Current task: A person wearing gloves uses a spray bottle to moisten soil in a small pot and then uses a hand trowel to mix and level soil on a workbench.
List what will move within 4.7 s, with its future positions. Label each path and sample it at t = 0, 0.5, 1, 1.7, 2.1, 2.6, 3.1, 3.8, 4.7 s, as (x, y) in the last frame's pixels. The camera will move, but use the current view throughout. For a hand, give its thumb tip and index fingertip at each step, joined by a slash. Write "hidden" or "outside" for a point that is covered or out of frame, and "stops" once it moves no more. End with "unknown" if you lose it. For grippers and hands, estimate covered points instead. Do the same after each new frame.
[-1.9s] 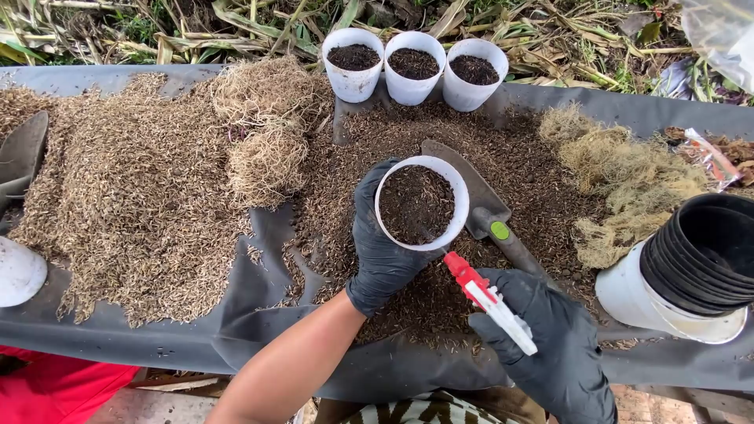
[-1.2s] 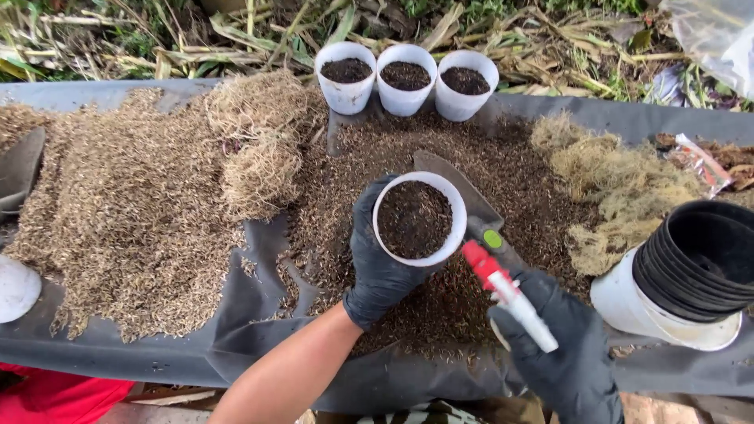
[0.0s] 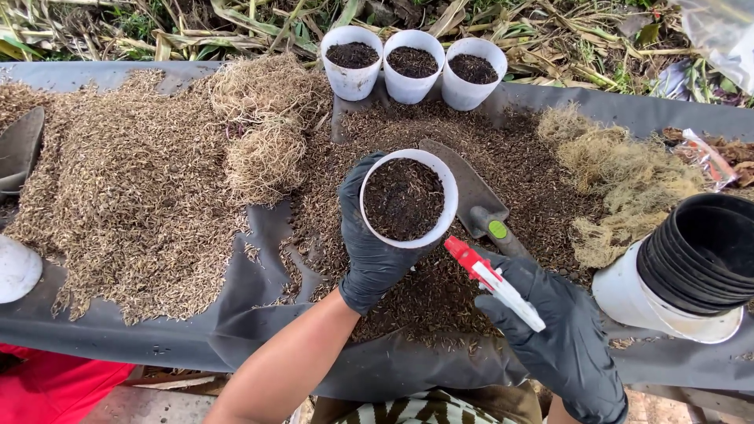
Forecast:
white plastic pot filled with soil: (408, 200) (426, 206) (413, 201) (401, 192) (401, 192) (405, 196) (423, 206) (412, 196) (403, 193)
spray bottle with red and white trigger head: (516, 309) (522, 323) (535, 308) (549, 283) (528, 290) (530, 295) (530, 296) (511, 300) (522, 291)
left hand: (446, 228)/(379, 165) (454, 235)/(394, 168) (445, 229)/(378, 166) (436, 215)/(367, 157) (434, 214)/(364, 157) (433, 217)/(368, 162) (447, 230)/(391, 168) (442, 223)/(380, 160) (431, 215)/(364, 162)
right hand: (477, 299)/(466, 248) (484, 313)/(470, 275) (517, 297)/(515, 283) (551, 246)/(528, 263) (520, 250)/(509, 273) (537, 265)/(517, 278) (536, 271)/(517, 252) (490, 289)/(482, 268) (512, 261)/(504, 239)

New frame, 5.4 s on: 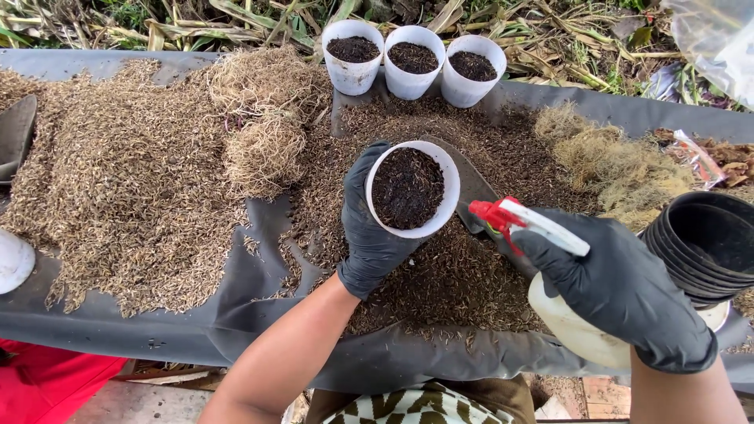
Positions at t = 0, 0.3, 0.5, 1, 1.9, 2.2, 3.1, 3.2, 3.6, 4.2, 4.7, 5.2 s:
white plastic pot filled with soil: (412, 191) (415, 193) (418, 195) (420, 197) (425, 202) (424, 201) (422, 199) stops
spray bottle with red and white trigger head: (562, 280) (551, 296) (545, 299) (533, 289) (533, 281) (530, 280) (530, 309) (530, 307) (534, 297) (537, 290) (530, 300) (532, 292)
left hand: (440, 210)/(380, 155) (443, 217)/(381, 157) (445, 219)/(382, 160) (446, 215)/(386, 160) (453, 224)/(395, 163) (449, 224)/(391, 165) (445, 222)/(390, 159) (448, 223)/(389, 159) (448, 225)/(392, 160) (449, 223)/(389, 161) stops
right hand: (522, 236)/(513, 245) (504, 261)/(492, 245) (499, 260)/(500, 267) (520, 246)/(496, 255) (515, 231)/(512, 261) (515, 232)/(511, 258) (509, 273)/(497, 248) (510, 268)/(503, 253) (523, 249)/(511, 256) (526, 242)/(501, 238) (514, 255)/(492, 243) (523, 247)/(517, 279)

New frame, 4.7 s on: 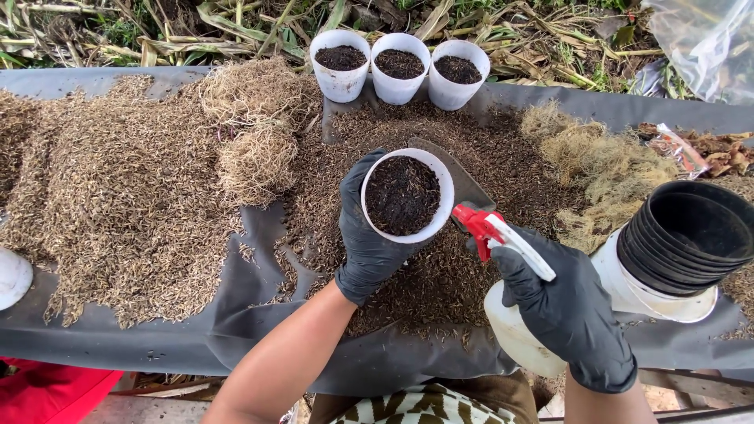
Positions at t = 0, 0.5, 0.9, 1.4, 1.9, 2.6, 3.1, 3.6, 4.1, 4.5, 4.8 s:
white plastic pot filled with soil: (408, 197) (408, 198) (413, 199) (412, 198) (412, 200) (400, 193) (413, 195) (403, 193) (415, 188) (503, 99) (551, 58)
spray bottle with red and white trigger head: (518, 292) (520, 284) (512, 291) (505, 303) (523, 296) (609, 74) (642, 73) (643, 78) (639, 83) stops
left hand: (436, 222)/(371, 162) (438, 222)/(373, 164) (441, 221)/(380, 162) (439, 224)/(380, 163) (440, 224)/(380, 162) (439, 223)/(374, 162) (439, 220)/(381, 157) (435, 221)/(372, 157) (450, 212)/(391, 162) (441, 215)/(392, 158) (429, 202)/(386, 160)
right hand: (502, 249)/(481, 239) (509, 241)/(506, 273) (493, 246)/(483, 255) (481, 270)/(468, 224) (508, 251)/(494, 259) (699, 12)/outside (698, 6)/(711, 2) (686, 38)/outside (383, 251)/(444, 126) (470, 122)/(532, 61) (522, 61)/(588, 32)

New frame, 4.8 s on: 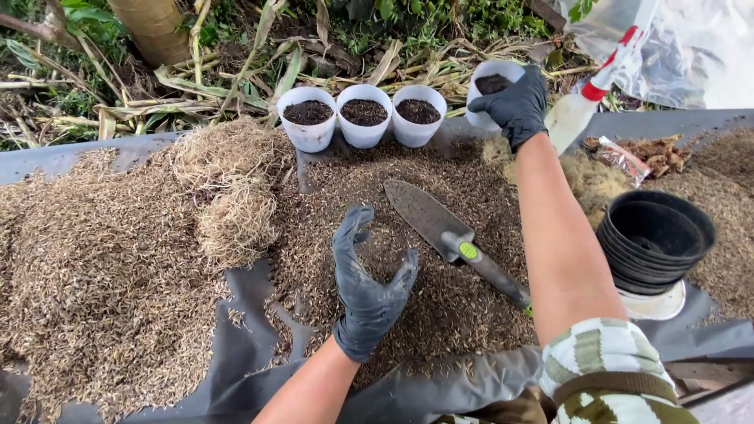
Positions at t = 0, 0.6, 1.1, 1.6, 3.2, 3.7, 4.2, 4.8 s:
white plastic pot filled with soil: (494, 94) (464, 118) stops
hand trowel with gray and green handle: (457, 243) (457, 243) (457, 243) (457, 243) (457, 243) (457, 243) (488, 217) (491, 224)
left hand: (406, 245)/(360, 213) (406, 247)/(365, 216) (402, 248)/(364, 218) (374, 243)/(344, 208) (391, 218)/(362, 185) (373, 225)/(341, 190) (388, 227)/(346, 193) (375, 219)/(332, 195)
right hand: (469, 100)/(521, 70) (443, 130)/(488, 101) (444, 145)/(480, 103) (409, 261)/(408, 212) unknown

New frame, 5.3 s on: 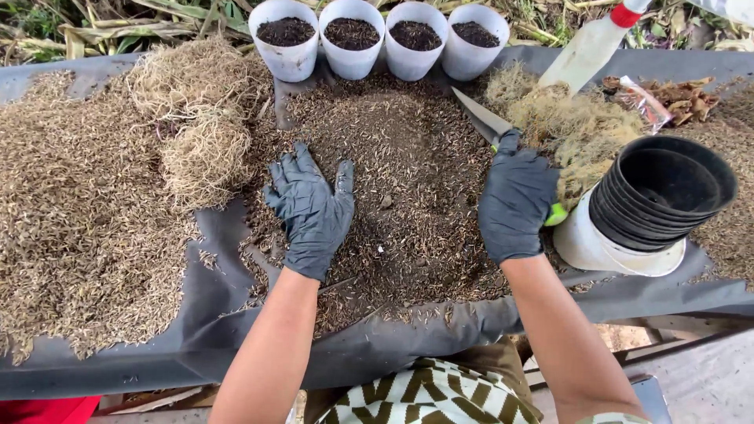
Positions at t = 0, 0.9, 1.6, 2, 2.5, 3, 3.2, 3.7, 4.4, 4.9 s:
hand trowel with gray and green handle: (504, 137) (530, 147) (517, 183) (527, 188) (553, 195) (509, 224) (481, 206) (451, 199) (450, 192) (450, 192)
left hand: (350, 164)/(298, 140) (351, 153)/(312, 129) (361, 159)/(316, 136) (358, 160)/(312, 135) (359, 163)/(312, 136) (358, 165)/(310, 139) (357, 165)/(306, 140) (363, 157)/(310, 128) (359, 165)/(310, 132) (337, 163)/(289, 148)
right hand: (508, 158)/(520, 156) (544, 178)/(553, 157) (517, 221)/(536, 204) (541, 217)/(542, 202) (546, 242)/(567, 199) (528, 282)/(515, 245) (496, 264)/(496, 229) (468, 245)/(470, 216) (484, 131)/(485, 127) (460, 222)/(474, 207)

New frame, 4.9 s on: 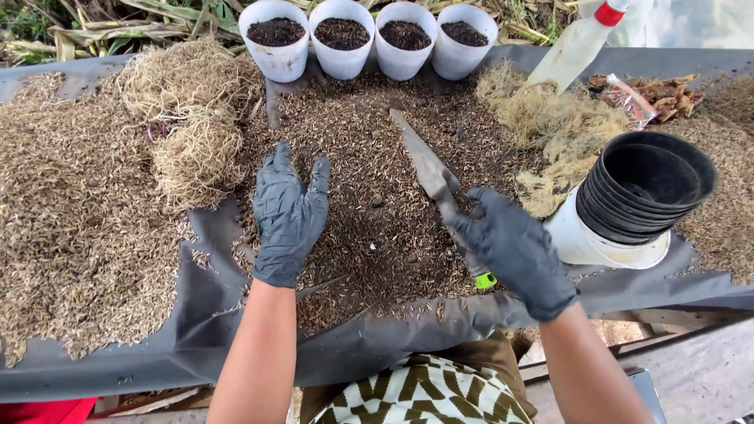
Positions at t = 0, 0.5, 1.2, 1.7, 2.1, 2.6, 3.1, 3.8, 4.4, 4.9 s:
hand trowel with gray and green handle: (442, 190) (482, 191) (485, 309) (452, 257) (455, 199) (355, 301) (384, 236) (408, 259) (427, 272) (431, 275)
left hand: (327, 160)/(279, 145) (335, 167)/(290, 149) (280, 225)/(267, 201) (326, 188)/(291, 167) (312, 152)/(306, 131) (230, 234)/(228, 198) (295, 221)/(259, 190) (298, 134)/(263, 109) (293, 210)/(243, 187) (296, 195)/(273, 159)
right hand: (449, 216)/(463, 201) (480, 221)/(490, 191) (518, 306)/(479, 288) (468, 264)/(458, 238) (481, 218)/(456, 190) (380, 320)/(376, 280) (394, 267)/(379, 246) (415, 282)/(402, 259) (429, 301)/(422, 257) (432, 305)/(424, 254)

